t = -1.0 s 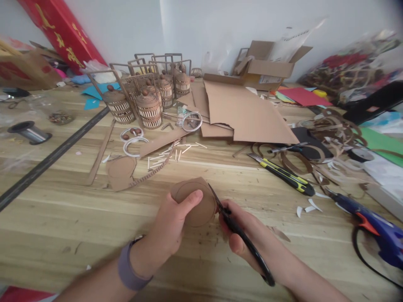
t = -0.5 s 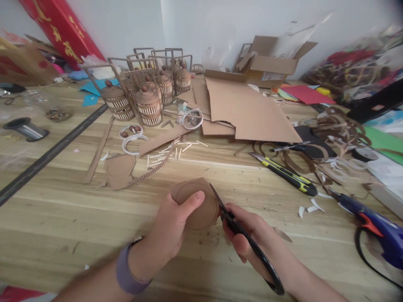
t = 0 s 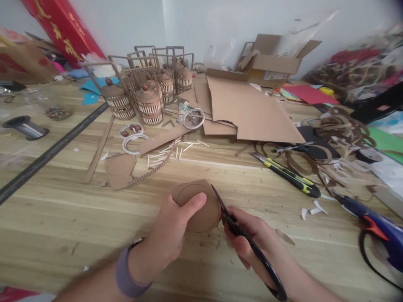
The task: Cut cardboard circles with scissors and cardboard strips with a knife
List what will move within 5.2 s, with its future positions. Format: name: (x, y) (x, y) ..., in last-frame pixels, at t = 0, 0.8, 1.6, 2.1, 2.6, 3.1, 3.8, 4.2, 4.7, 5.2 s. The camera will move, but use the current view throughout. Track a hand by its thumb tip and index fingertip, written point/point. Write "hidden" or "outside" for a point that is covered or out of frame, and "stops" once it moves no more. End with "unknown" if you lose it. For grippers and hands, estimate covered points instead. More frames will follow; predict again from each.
round brown cardboard piece: (199, 206) (199, 207) (199, 207) (202, 211) (202, 212) (201, 212) (203, 211) (208, 218) stops
black scissors: (239, 232) (239, 232) (239, 231) (242, 233) (243, 233) (244, 233) (245, 233) (249, 240) stops
left hand: (208, 192)/(205, 183) (207, 191)/(205, 186) (207, 192)/(204, 185) (211, 196)/(205, 182) (211, 197)/(206, 187) (210, 197)/(203, 188) (214, 197)/(208, 184) (220, 205)/(220, 202) (221, 206)/(221, 199) (221, 207)/(222, 203)
right hand: (238, 245)/(230, 242) (233, 244)/(224, 240) (228, 242)/(227, 239) (236, 245)/(233, 240) (236, 244)/(232, 240) (236, 242)/(225, 239) (247, 244)/(226, 238) (255, 253)/(236, 248) (251, 255)/(230, 248) (249, 254)/(230, 247)

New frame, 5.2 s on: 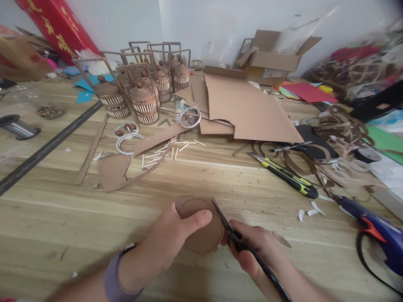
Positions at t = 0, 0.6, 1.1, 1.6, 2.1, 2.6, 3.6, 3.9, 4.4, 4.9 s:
left hand: (214, 210)/(217, 206) (212, 206)/(211, 202) (214, 209)/(214, 206) (215, 209)/(217, 208) (214, 210)/(212, 204) (211, 208)/(203, 202) (212, 211)/(204, 204) (214, 213)/(211, 208) (213, 213)/(210, 210) (212, 213)/(208, 206)
right hand: (242, 262)/(224, 251) (240, 261)/(223, 251) (242, 274)/(226, 248) (243, 269)/(228, 252) (240, 262)/(227, 250) (240, 262)/(227, 252) (225, 265)/(228, 251) (244, 266)/(230, 253) (241, 265)/(232, 254) (238, 262)/(234, 254)

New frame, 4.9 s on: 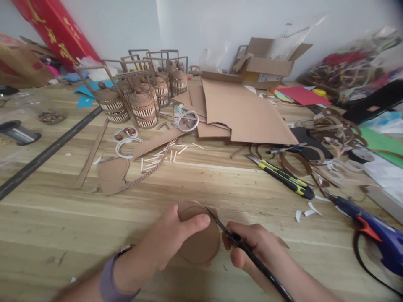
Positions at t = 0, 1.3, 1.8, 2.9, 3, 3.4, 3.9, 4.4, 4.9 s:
left hand: (210, 215)/(205, 208) (208, 215)/(201, 210) (210, 218)/(204, 210) (212, 212)/(212, 213) (212, 212)/(212, 213) (212, 213)/(214, 211) (212, 214)/(215, 210) (214, 218)/(218, 211) (214, 219)/(219, 214)
right hand: (234, 261)/(231, 256) (234, 265)/(232, 256) (232, 262)/(239, 259) (230, 262)/(236, 255) (230, 261)/(237, 255) (226, 259)/(239, 256) (226, 261)/(237, 258) (226, 267)/(232, 257) (223, 265)/(237, 260)

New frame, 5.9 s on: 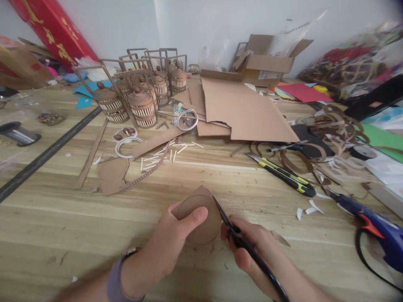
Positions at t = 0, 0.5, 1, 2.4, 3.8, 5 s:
round brown cardboard piece: (200, 218) (200, 219) (200, 220) (201, 222) (201, 224) (203, 228)
left hand: (210, 207)/(209, 199) (208, 207)/(203, 199) (210, 208)/(207, 201) (208, 209)/(204, 202) (212, 212)/(215, 210) (211, 215)/(205, 205)
right hand: (238, 258)/(224, 247) (233, 252)/(230, 253) (232, 250)/(233, 254) (238, 265)/(228, 251) (244, 266)/(226, 249) (240, 259)/(231, 252)

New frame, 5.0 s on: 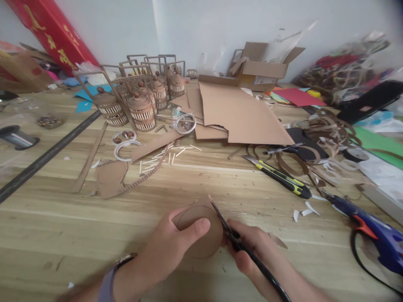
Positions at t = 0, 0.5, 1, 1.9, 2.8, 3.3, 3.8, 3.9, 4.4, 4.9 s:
right hand: (237, 260)/(229, 254) (237, 263)/(229, 256) (236, 261)/(229, 257) (235, 260)/(232, 260) (232, 260)/(233, 260) (240, 268)/(224, 258) (241, 263)/(229, 261) (240, 261)/(229, 260) (238, 260)/(232, 262) (237, 261)/(233, 262)

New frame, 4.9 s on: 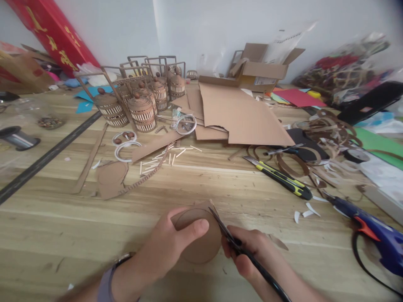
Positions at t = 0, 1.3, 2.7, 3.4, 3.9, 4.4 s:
left hand: (206, 217)/(196, 209) (204, 214)/(192, 204) (205, 214)/(195, 206) (205, 217)/(194, 207) (205, 215)/(195, 205) (210, 212)/(207, 207)
right hand: (238, 263)/(234, 264) (239, 270)/(231, 262) (242, 273)/(232, 261) (239, 268)/(237, 264) (236, 263)/(239, 261) (228, 265)/(227, 258)

